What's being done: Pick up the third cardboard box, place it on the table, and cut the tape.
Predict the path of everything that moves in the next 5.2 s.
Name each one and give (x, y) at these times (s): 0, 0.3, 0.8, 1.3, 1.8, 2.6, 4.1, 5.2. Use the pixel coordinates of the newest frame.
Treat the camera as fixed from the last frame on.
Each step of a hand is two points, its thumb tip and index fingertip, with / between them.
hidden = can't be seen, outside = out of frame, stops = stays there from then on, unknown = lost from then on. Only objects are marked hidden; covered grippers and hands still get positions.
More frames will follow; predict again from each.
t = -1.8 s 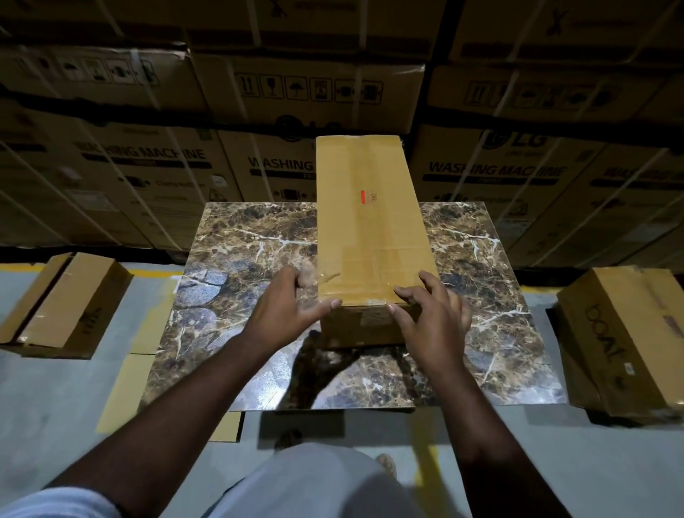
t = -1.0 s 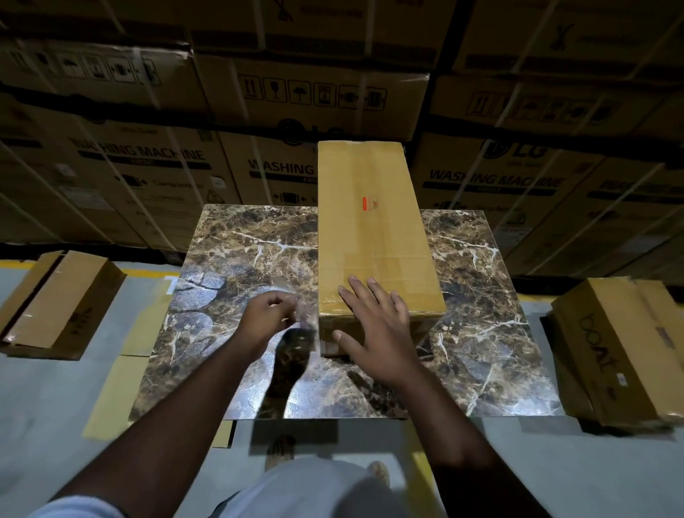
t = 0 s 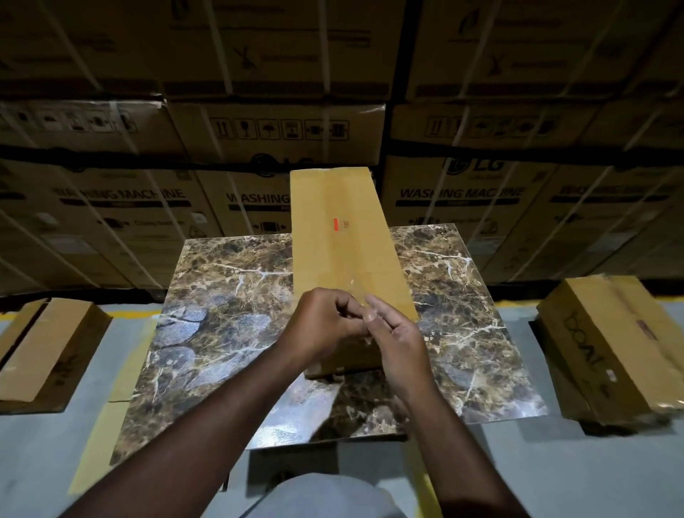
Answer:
brown cardboard box with red mark: (345, 260) (345, 260) (345, 260) (345, 260) (345, 260) (345, 260) (345, 260) (352, 244)
short clear tape strip: (363, 311) (422, 335) (498, 359) (484, 426) outside outside outside hidden
left hand: (375, 324)/(370, 322) (433, 354)/(411, 325) (502, 346)/(507, 344) (486, 368)/(513, 419) outside outside outside (388, 307)/(381, 268)
right hand: (368, 312)/(366, 295) (429, 335)/(426, 322) (481, 378)/(504, 357) (477, 443)/(494, 401) outside outside outside (393, 280)/(413, 251)

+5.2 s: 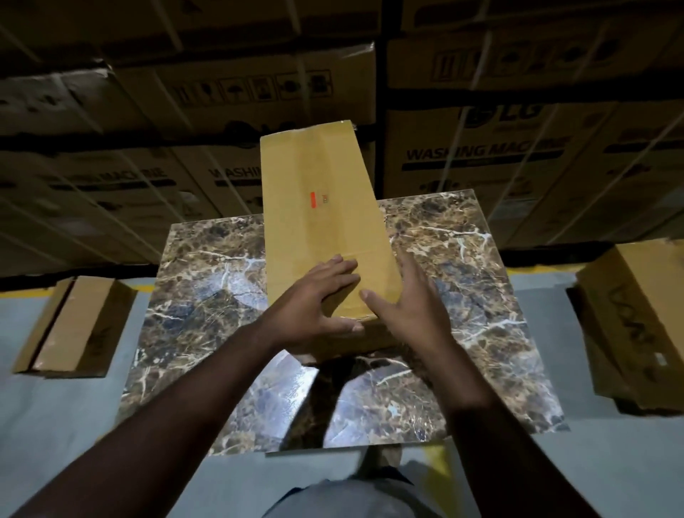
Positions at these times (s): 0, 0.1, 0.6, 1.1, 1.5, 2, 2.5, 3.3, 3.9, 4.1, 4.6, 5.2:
brown cardboard box with red mark: (324, 240) (324, 241) (342, 243) (351, 240) (350, 241) (345, 235) (346, 239) (340, 236) (335, 234) (334, 232) (335, 223) (334, 222)
left hand: (359, 326)/(356, 272) (358, 328)/(354, 276) (343, 308)/(350, 281) (342, 308)/(353, 284) (345, 320)/(349, 305) (345, 331)/(364, 311) (346, 331)/(349, 306) (344, 315)/(362, 314) (356, 314)/(366, 310) (359, 312)/(363, 305) (362, 312)/(386, 287) (359, 312)/(385, 285)
right hand: (368, 289)/(397, 249) (353, 291)/(388, 244) (350, 296)/(380, 258) (367, 285)/(388, 276) (363, 285)/(391, 270) (361, 300)/(388, 281) (346, 314)/(371, 310) (365, 312)/(374, 310) (366, 312)/(373, 308) (367, 305)/(383, 305) (356, 334)/(378, 306) (372, 321)/(379, 312)

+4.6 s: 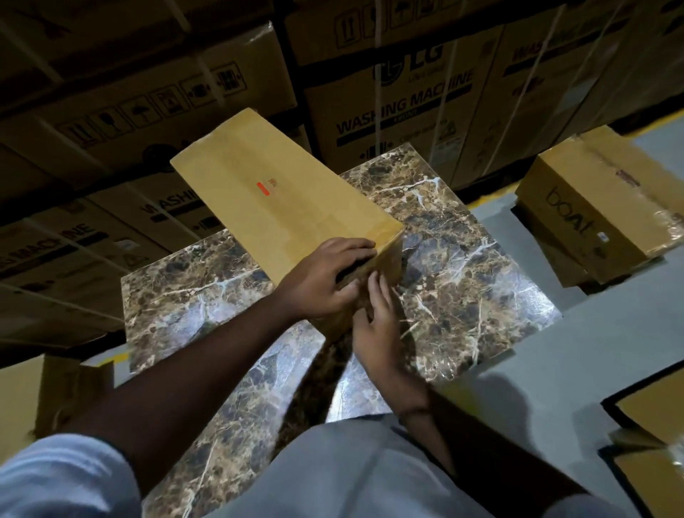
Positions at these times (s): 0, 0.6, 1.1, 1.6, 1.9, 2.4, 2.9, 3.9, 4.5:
brown cardboard box with red mark: (292, 219) (286, 218) (270, 233) (271, 233) (269, 232) (268, 231) (267, 233) (259, 242) (246, 267)
long crumpled clear tape strip: hidden hidden hidden hidden hidden hidden hidden (365, 277) (318, 303)
left hand: (360, 281)/(374, 250) (358, 282)/(372, 249) (363, 274)/(368, 240) (364, 274)/(369, 239) (365, 273)/(369, 239) (364, 274)/(367, 240) (367, 273)/(368, 240) (363, 290)/(356, 271) (325, 319)/(307, 302)
right hand: (361, 306)/(372, 273) (370, 289)/(373, 279) (373, 279)/(373, 271) (370, 285)/(373, 270) (372, 283)/(374, 273) (371, 272)/(373, 273) (371, 273)/(375, 279) (370, 274)/(367, 281) (326, 302)/(317, 300)

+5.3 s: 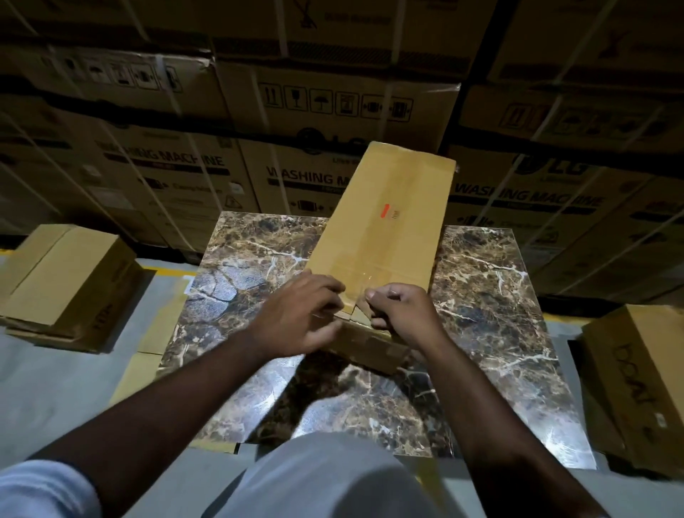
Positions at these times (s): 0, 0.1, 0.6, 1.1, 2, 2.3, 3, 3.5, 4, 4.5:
brown cardboard box with red mark: (376, 251) (371, 251) (370, 251) (370, 251) (399, 296) (382, 292) (369, 293) (366, 294) (342, 289) (335, 279)
long crumpled clear tape strip: (362, 302) (356, 300) (357, 289) (349, 294) (353, 277) (408, 278) (383, 281) (463, 276) (481, 294) (517, 296)
left hand: (343, 320)/(340, 302) (364, 322)/(343, 301) (355, 311)/(336, 296) (360, 315)/(337, 295) (377, 349)/(354, 264) (341, 339)/(327, 256) (384, 308)/(363, 251) (422, 352)/(404, 272) (425, 345)/(409, 265) (405, 338)/(407, 268)
right hand: (365, 290)/(364, 304) (357, 288)/(357, 302) (360, 276)/(361, 290) (343, 280)/(349, 283) (364, 259)/(357, 272) (453, 228)/(442, 242) (385, 276)/(390, 290) (436, 278)/(438, 287) (443, 290)/(470, 275) (532, 299)/(534, 313)

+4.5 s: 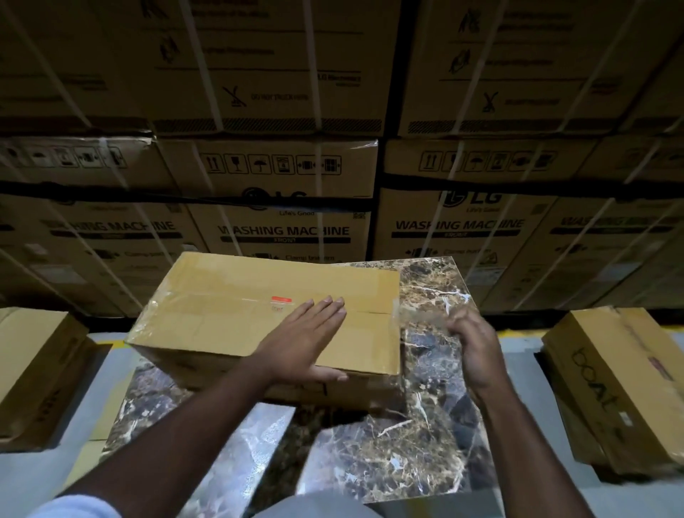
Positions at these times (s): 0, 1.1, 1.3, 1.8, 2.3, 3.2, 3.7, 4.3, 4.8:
brown cardboard box with red mark: (276, 326) (294, 281) (293, 280) (303, 284) (306, 289) (297, 291) (297, 292) (313, 286) (312, 287)
long crumpled clear tape strip: (436, 318) (327, 330) (319, 333) (309, 347) (301, 345) (304, 344) (303, 346) (320, 401) (325, 366)
left hand: (348, 374)/(344, 305) (318, 349)/(316, 328) (305, 351)/(303, 339) (279, 354)/(277, 340) (266, 354)/(264, 351) (250, 368)/(259, 355) (254, 395)/(255, 388) (316, 399)/(326, 381) (297, 369)/(308, 356)
right hand: (449, 319)/(451, 331) (327, 349)/(319, 307) (316, 344)/(319, 324) (305, 357)/(308, 345) (287, 359)/(295, 343) (282, 366)/(301, 342) (284, 363)/(301, 341) (307, 349)/(298, 377) (307, 361)/(303, 372)

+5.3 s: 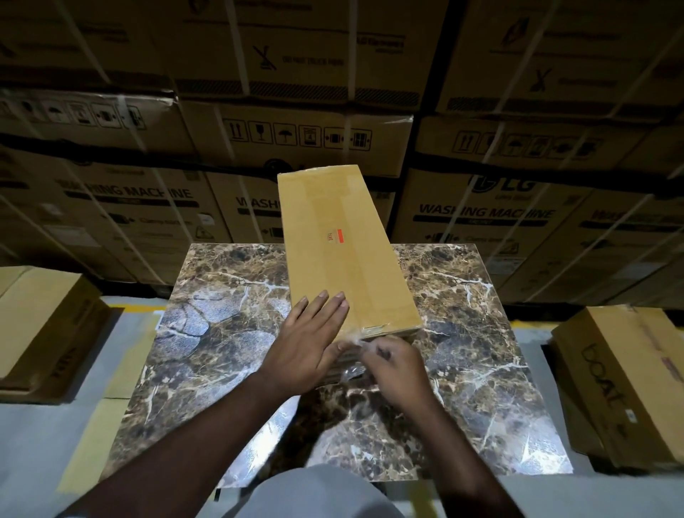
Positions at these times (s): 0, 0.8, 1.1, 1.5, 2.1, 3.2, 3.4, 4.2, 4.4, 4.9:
brown cardboard box with red mark: (344, 269) (342, 270) (340, 271) (344, 274) (340, 274) (327, 276) stops
long crumpled clear tape strip: (355, 363) (400, 336) (410, 336) (438, 335) (450, 327) (499, 311) (438, 338) (465, 332) (480, 347) (487, 409)
left hand: (345, 338)/(344, 301) (386, 347)/(401, 303) (381, 345)/(394, 305) (394, 341)/(399, 303) (372, 349)/(396, 314) (377, 368)/(382, 328) (440, 344)/(428, 313) (443, 312)/(445, 335) (461, 330)/(481, 346) (458, 401)/(469, 410)
right hand: (362, 349)/(369, 368) (394, 347)/(402, 308) (403, 339)/(407, 332) (431, 336)/(426, 320) (446, 313)/(448, 331) (472, 315)/(481, 302) (426, 349)/(427, 330) (519, 349)/(527, 340) (502, 350)/(504, 318) (529, 408)/(527, 381)

